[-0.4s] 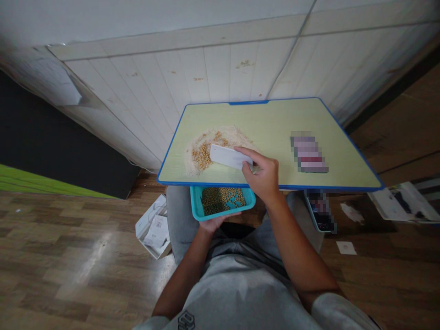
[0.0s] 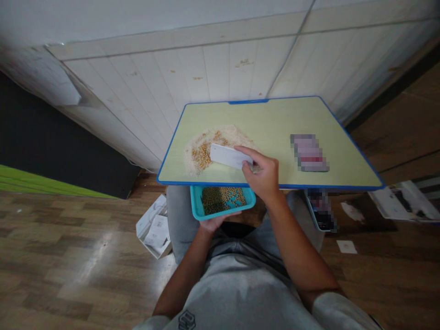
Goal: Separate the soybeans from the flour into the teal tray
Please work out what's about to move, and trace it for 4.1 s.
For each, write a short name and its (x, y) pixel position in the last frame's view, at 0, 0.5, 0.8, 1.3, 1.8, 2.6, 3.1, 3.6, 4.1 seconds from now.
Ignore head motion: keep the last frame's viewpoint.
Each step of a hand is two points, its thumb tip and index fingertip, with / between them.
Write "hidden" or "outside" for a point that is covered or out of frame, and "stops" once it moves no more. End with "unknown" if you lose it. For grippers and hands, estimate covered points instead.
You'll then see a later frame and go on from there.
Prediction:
white plastic scraper card: (230, 156) (229, 157) (229, 157) (230, 158) (235, 152) (230, 161) (220, 170) (206, 175) (211, 169)
left hand: (201, 196)/(218, 185) (201, 195)/(216, 185) (201, 195)/(217, 185) (202, 195)/(218, 185) (202, 195)/(217, 185) (202, 195)/(217, 185) (201, 195)/(216, 186) (194, 195)/(209, 185) (195, 194)/(211, 185)
right hand: (246, 163)/(232, 147) (242, 162)/(230, 149) (243, 161)/(230, 149) (243, 162)/(230, 150) (248, 156)/(237, 143) (243, 162)/(231, 151) (232, 168)/(220, 161) (219, 173)/(205, 167) (225, 170)/(211, 162)

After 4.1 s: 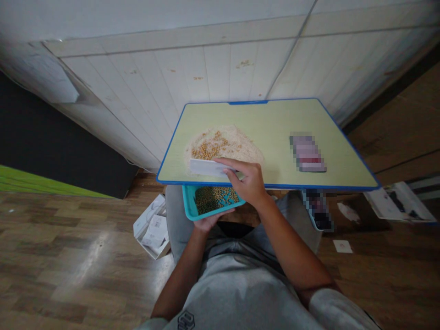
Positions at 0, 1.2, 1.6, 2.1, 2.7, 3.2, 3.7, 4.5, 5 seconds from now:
white plastic scraper card: (212, 169) (233, 144) (252, 135) (238, 141) (234, 134) (232, 122) (227, 124) stops
teal tray of beans: (214, 199) (222, 199) stops
right hand: (226, 169)/(212, 161) (244, 149)/(231, 136) (261, 140)/(256, 125) (249, 144)/(240, 130) (243, 136)/(233, 123) (241, 122)/(232, 108) (236, 125)/(227, 112) (234, 122)/(226, 109) (236, 123)/(228, 109)

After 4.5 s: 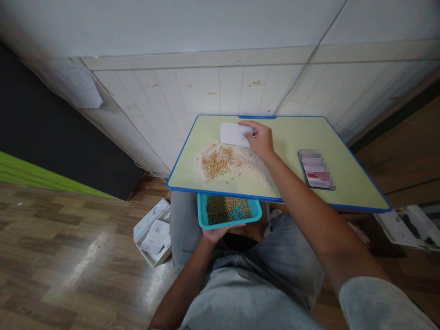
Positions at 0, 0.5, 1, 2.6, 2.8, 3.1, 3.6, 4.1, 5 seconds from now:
white plastic scraper card: (236, 135) (238, 135) (233, 143) (242, 143) stops
right hand: (245, 135)/(238, 123) (247, 136)/(240, 123) (242, 141)/(234, 130) (251, 142)/(243, 131) (251, 142)/(243, 131) (251, 143)/(243, 131) (251, 143)/(244, 132) (251, 141)/(244, 130) (248, 143)/(241, 132)

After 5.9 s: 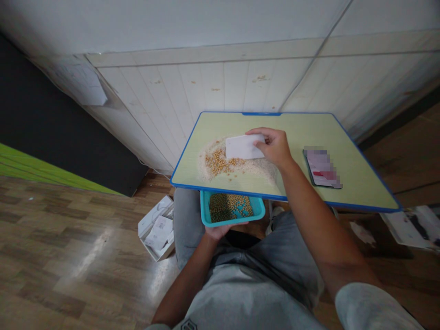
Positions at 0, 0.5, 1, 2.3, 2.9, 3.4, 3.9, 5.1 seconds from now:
white plastic scraper card: (245, 147) (240, 146) (247, 143) (243, 147) (248, 155) (249, 160) (247, 162) (246, 165)
right hand: (255, 145)/(245, 135) (249, 143)/(243, 131) (255, 142)/(248, 130) (252, 145)/(244, 133) (259, 154)/(253, 143) (260, 160)/(255, 148) (259, 162)/(253, 151) (258, 165)/(252, 155)

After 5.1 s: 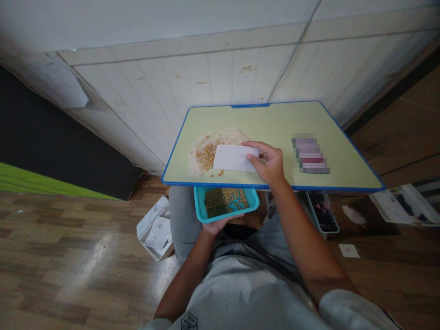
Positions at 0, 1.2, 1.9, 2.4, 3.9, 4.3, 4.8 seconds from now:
white plastic scraper card: (236, 158) (238, 157) (236, 162) (235, 165) (234, 174) (233, 171) (235, 164)
right hand: (247, 156)/(240, 146) (249, 157)/(243, 147) (246, 161)/(239, 152) (245, 162)/(238, 155) (244, 168)/(236, 161) (243, 167)/(235, 158) (245, 163)/(237, 152)

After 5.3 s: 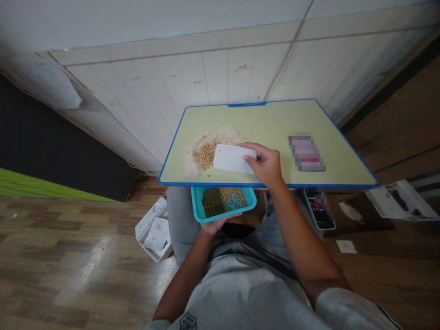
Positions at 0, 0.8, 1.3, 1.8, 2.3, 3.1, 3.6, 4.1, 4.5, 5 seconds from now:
white plastic scraper card: (235, 159) (236, 157) (237, 155) (226, 164) (225, 168) (223, 174) (225, 170) (225, 168) (227, 163) (229, 159)
left hand: (202, 197)/(218, 188) (203, 198)/(220, 187) (203, 196)/(221, 187) (212, 197)/(221, 194) (203, 196)/(220, 187) stops
right hand: (245, 158)/(238, 147) (246, 156)/(240, 146) (247, 154)/(244, 144) (236, 162)/(229, 155) (234, 164)/(227, 159) (232, 169)/(224, 165) (235, 166)/(228, 160) (235, 165)/(229, 159) (239, 160)/(232, 153) (240, 158)/(235, 150)

